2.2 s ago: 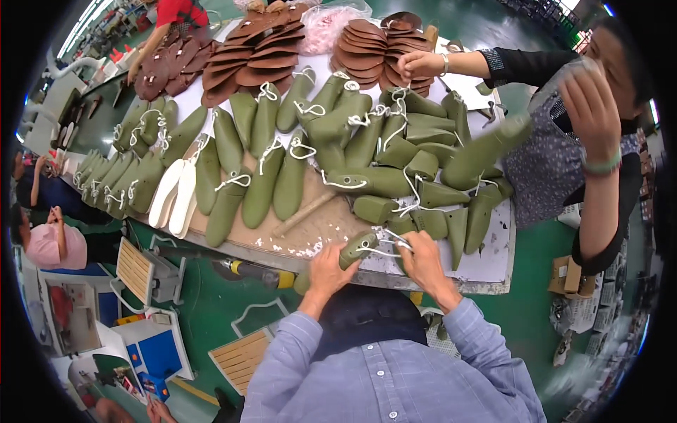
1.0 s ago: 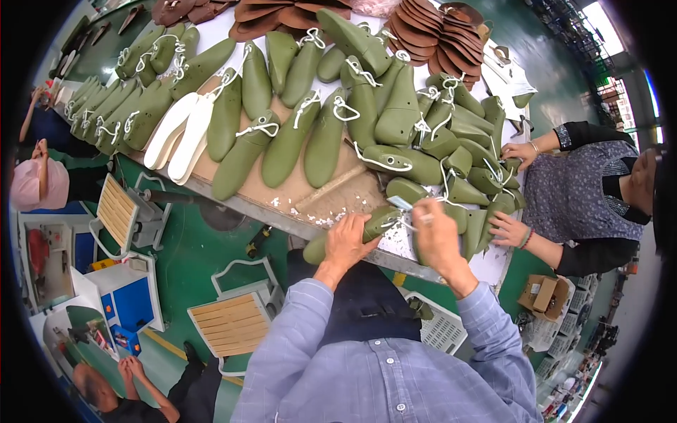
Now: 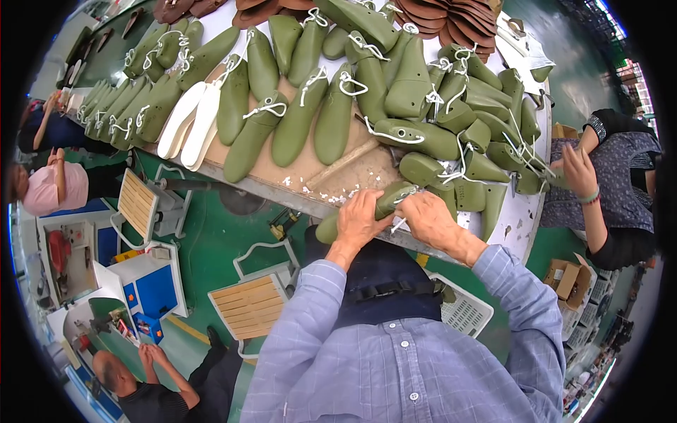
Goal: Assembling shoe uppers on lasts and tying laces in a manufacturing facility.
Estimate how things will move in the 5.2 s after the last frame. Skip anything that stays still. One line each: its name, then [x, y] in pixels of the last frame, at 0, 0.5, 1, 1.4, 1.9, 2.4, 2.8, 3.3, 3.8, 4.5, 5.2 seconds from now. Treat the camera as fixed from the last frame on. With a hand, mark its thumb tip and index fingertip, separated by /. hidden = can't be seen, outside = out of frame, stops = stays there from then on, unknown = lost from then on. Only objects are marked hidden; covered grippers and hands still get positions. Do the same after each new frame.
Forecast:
green shoe last with white cord: [370, 208] [352, 214] [354, 213] [339, 194] [337, 195] [323, 200] [314, 175] [322, 168] [245, 54] stops
wooden-handled hammer: [344, 163] [344, 163] [364, 135] [485, 162] [501, 174] [411, 198] [419, 229] [403, 220] [459, 203] stops
green shoe last with white cord: hidden hidden [446, 213] [446, 213] [446, 213] [446, 213] [446, 213] [446, 213] [444, 202] [475, 232] [338, 184]
left hand: [389, 214]/[380, 193] [377, 215]/[364, 195] [377, 210]/[361, 193] [355, 200]/[341, 181] [354, 201]/[339, 179] [349, 204]/[336, 181] [314, 186]/[303, 162] [326, 181]/[317, 158] [282, 89]/[270, 77] [424, 178]/[414, 167] [312, 188]/[308, 155]
right hand: [403, 219]/[406, 216] [369, 181]/[370, 165] [358, 121]/[354, 126] [464, 205]/[476, 169] [452, 207]/[475, 176] [388, 225]/[386, 197] [412, 247]/[406, 232] [395, 239]/[395, 222] [419, 223]/[451, 204] [440, 280]/[447, 220] [403, 204]/[392, 188]

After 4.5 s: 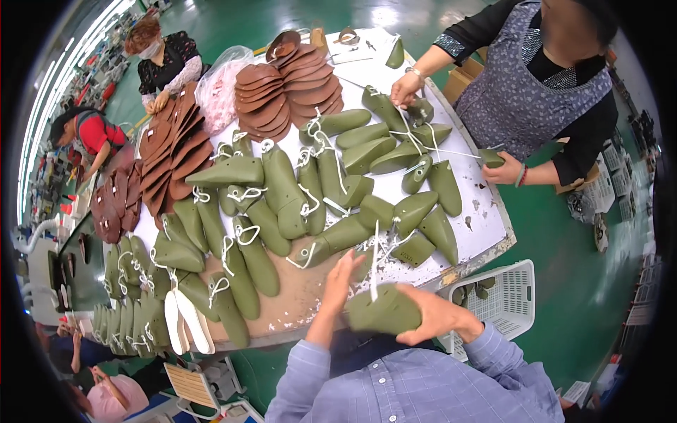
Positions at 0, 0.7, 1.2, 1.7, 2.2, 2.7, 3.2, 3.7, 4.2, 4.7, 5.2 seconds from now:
green shoe last with white cord: [383, 310] [270, 343] [259, 340] [287, 294] [320, 305] [299, 294] [313, 300] [308, 312] [301, 312] stops
small metal hand tool: hidden hidden hidden hidden hidden hidden hidden hidden [336, 275] [329, 279] [362, 257]
left hand: [354, 260]/[347, 250] [267, 343]/[254, 322] [280, 345]/[270, 322] [341, 330]/[318, 299] [353, 288]/[327, 268] [347, 303]/[327, 287] [361, 292]/[341, 280] [338, 294]/[316, 287] [330, 299]/[310, 290] stops
right hand: [400, 342]/[381, 292] [364, 279]/[346, 275] [390, 280]/[381, 271] [320, 271]/[314, 263] [334, 298]/[338, 303] [336, 322]/[341, 322] [329, 294]/[327, 300] [359, 291]/[351, 292] [332, 279]/[334, 275] [331, 269]/[336, 267] [365, 248]/[361, 256]

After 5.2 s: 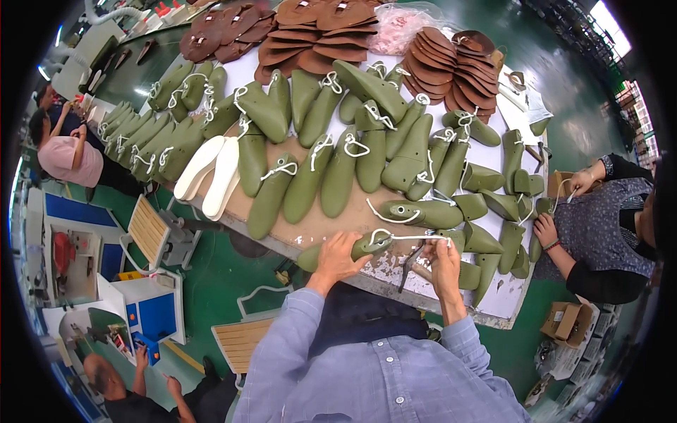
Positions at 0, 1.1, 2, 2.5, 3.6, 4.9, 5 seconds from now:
wooden-handled hammer: [425, 272] [425, 272] [432, 260] [466, 227] [435, 276] [428, 280] [428, 280]
green shoe last with white cord: [345, 250] [335, 252] [340, 247] [342, 247] [324, 154] [314, 124] [314, 124]
green shoe last with white cord: [421, 214] [421, 214] [421, 214] [421, 214] [421, 214] [382, 244] [380, 244]
left hand: [366, 257]/[358, 237] [365, 254]/[359, 236] [362, 253]/[352, 234] [362, 254]/[352, 235] [313, 154]/[321, 156] [381, 248]/[368, 225] [386, 263]/[374, 237]
right hand: [440, 240]/[429, 243] [369, 239]/[369, 239] [429, 277]/[431, 256] [439, 252]/[452, 228] [424, 274]/[424, 266] [442, 260]/[451, 253] [423, 263]/[432, 254]

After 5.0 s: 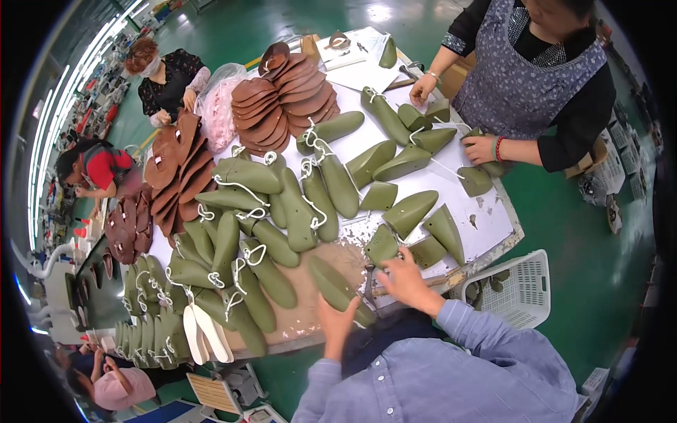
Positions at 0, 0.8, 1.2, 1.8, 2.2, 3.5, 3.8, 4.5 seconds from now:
green shoe last with white cord: [340, 290] [222, 231] [231, 224] stops
green shoe last: [410, 213] [410, 213] [329, 265] hidden hidden hidden hidden hidden
left hand: [357, 299]/[332, 288] [236, 240]/[214, 232] [346, 285]/[317, 257] [353, 294]/[326, 281] [356, 299]/[336, 275] [351, 280]/[322, 267] [356, 285]/[321, 268] [336, 282]/[333, 279]
right hand: [382, 276]/[384, 261] [389, 247]/[391, 236] [329, 290]/[324, 285] [331, 269]/[329, 266] [345, 278]/[344, 261] [337, 270]/[335, 250] [335, 267]/[335, 264] [332, 275]/[319, 258]

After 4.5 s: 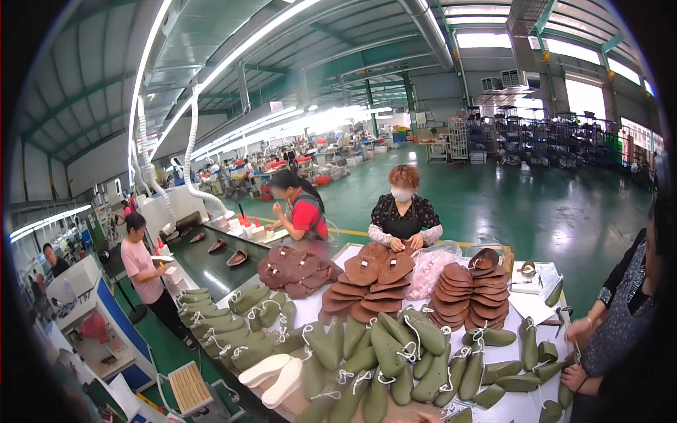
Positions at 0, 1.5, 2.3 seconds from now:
right hand: outside/[421, 411] outside outside

